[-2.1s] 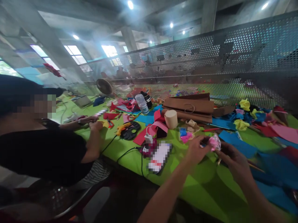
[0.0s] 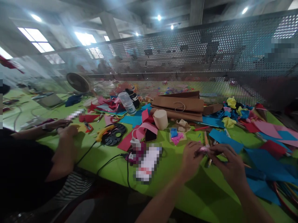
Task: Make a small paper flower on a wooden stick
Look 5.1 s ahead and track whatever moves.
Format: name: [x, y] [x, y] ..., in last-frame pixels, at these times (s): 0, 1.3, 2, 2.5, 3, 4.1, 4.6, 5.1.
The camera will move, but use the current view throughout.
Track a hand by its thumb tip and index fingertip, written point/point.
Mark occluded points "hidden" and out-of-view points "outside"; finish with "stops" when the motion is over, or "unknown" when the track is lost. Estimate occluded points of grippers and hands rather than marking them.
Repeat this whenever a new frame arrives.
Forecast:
crumpled pink paper piece: [204, 150] [207, 150] [202, 149] [202, 149] hidden [161, 140] stops
thin pink paper strip: hidden hidden hidden [211, 153] [221, 147] hidden hidden hidden
right hand: [210, 153]/[210, 150] [210, 153]/[207, 151] [209, 153]/[209, 154] [210, 152]/[213, 154] [218, 148]/[219, 147] [216, 178]/[208, 169] [208, 180]/[212, 153] [210, 158]/[214, 136]

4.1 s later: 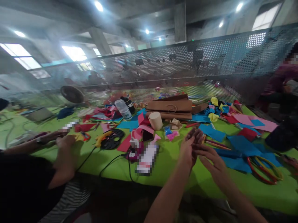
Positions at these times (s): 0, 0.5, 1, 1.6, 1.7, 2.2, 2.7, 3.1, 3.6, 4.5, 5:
brown paper cone with blue swirl top: [187, 142] [187, 142] [187, 142] [187, 142] [187, 142] [187, 142] [187, 142] [187, 143] [195, 140] [199, 138] [199, 140]
thin pink paper strip: hidden hidden hidden hidden hidden [202, 140] [205, 141] [209, 142] [202, 147] [204, 141] [196, 139]
right hand: [200, 155]/[195, 151] [193, 156]/[194, 136] [194, 141]/[196, 125] [211, 126]/[207, 119] [213, 126]/[209, 119] [206, 140]/[206, 137] [208, 142]/[208, 141] [212, 143]/[212, 143] [203, 149]/[203, 150] [206, 144]/[207, 143] [200, 142]/[200, 143]

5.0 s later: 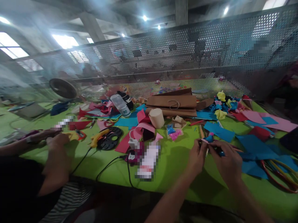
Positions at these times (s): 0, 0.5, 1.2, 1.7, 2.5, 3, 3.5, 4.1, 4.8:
thin pink paper strip: [205, 141] [205, 142] [205, 144] [206, 146] [206, 145] [206, 144] [206, 144] [209, 144] [211, 144]
right hand: [210, 145]/[211, 146] [210, 146]/[209, 146] [211, 148]/[213, 146] [210, 147]/[213, 145] [211, 149]/[212, 150] [210, 147]/[211, 142] [213, 148]/[213, 145] [216, 148]/[215, 145] [218, 146]/[218, 147]

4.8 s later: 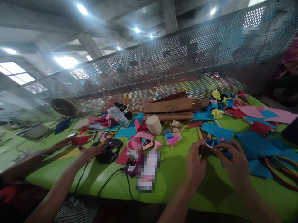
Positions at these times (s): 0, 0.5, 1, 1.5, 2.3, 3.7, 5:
thin pink paper strip: [208, 146] [206, 146] [207, 148] [204, 146] [208, 146] [214, 143] [213, 143]

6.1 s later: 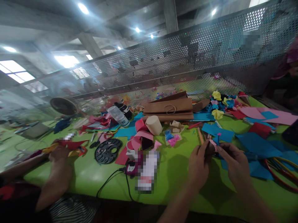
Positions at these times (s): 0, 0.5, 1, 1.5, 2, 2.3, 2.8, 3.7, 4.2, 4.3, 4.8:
brown paper cone with blue swirl top: [214, 144] [205, 142] [210, 145] [190, 122] [190, 118] [190, 120] [193, 124] [200, 130] [203, 132] [204, 132] [207, 133]
thin pink paper strip: [213, 144] [205, 145] [209, 149] [190, 125] [190, 120] [189, 121] [193, 126] [199, 133] [202, 136] [202, 136] [204, 137]
left hand: [208, 156]/[208, 140] [203, 148]/[205, 144] [206, 151]/[207, 148] [196, 131]/[191, 126] [195, 126]/[192, 121] [195, 130]/[194, 124] [199, 134]/[197, 127] [204, 139]/[203, 129] [203, 141]/[205, 133] [203, 141]/[205, 133] [207, 144]/[209, 136]
right hand: [218, 147]/[218, 147] [217, 148]/[217, 144] [216, 149]/[214, 141] [218, 148]/[216, 146] [214, 148]/[210, 144] [206, 127]/[203, 125] [198, 134]/[199, 132] [201, 135]/[202, 124] [214, 122]/[204, 125] [215, 121]/[204, 126] [219, 119]/[205, 128]

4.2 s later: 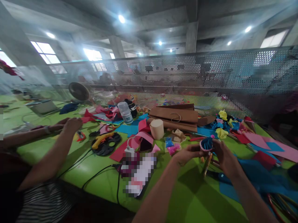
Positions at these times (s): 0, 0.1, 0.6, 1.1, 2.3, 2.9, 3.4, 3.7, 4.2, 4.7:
brown paper cone with blue swirl top: [206, 147] [207, 147] [211, 149] [214, 152] [206, 144] stops
thin pink paper strip: [205, 151] [205, 150] [207, 152] [210, 154] [205, 147] stops
left hand: [205, 155]/[208, 148] [206, 156]/[208, 148] [210, 160]/[211, 152] [213, 161]/[212, 151] [202, 144]/[206, 138] [204, 146]/[205, 144] unknown
right hand: [220, 139]/[208, 140] [221, 139]/[208, 141] [225, 137]/[210, 143] [228, 138]/[212, 142] [203, 151]/[201, 145] [202, 153]/[200, 147] stops

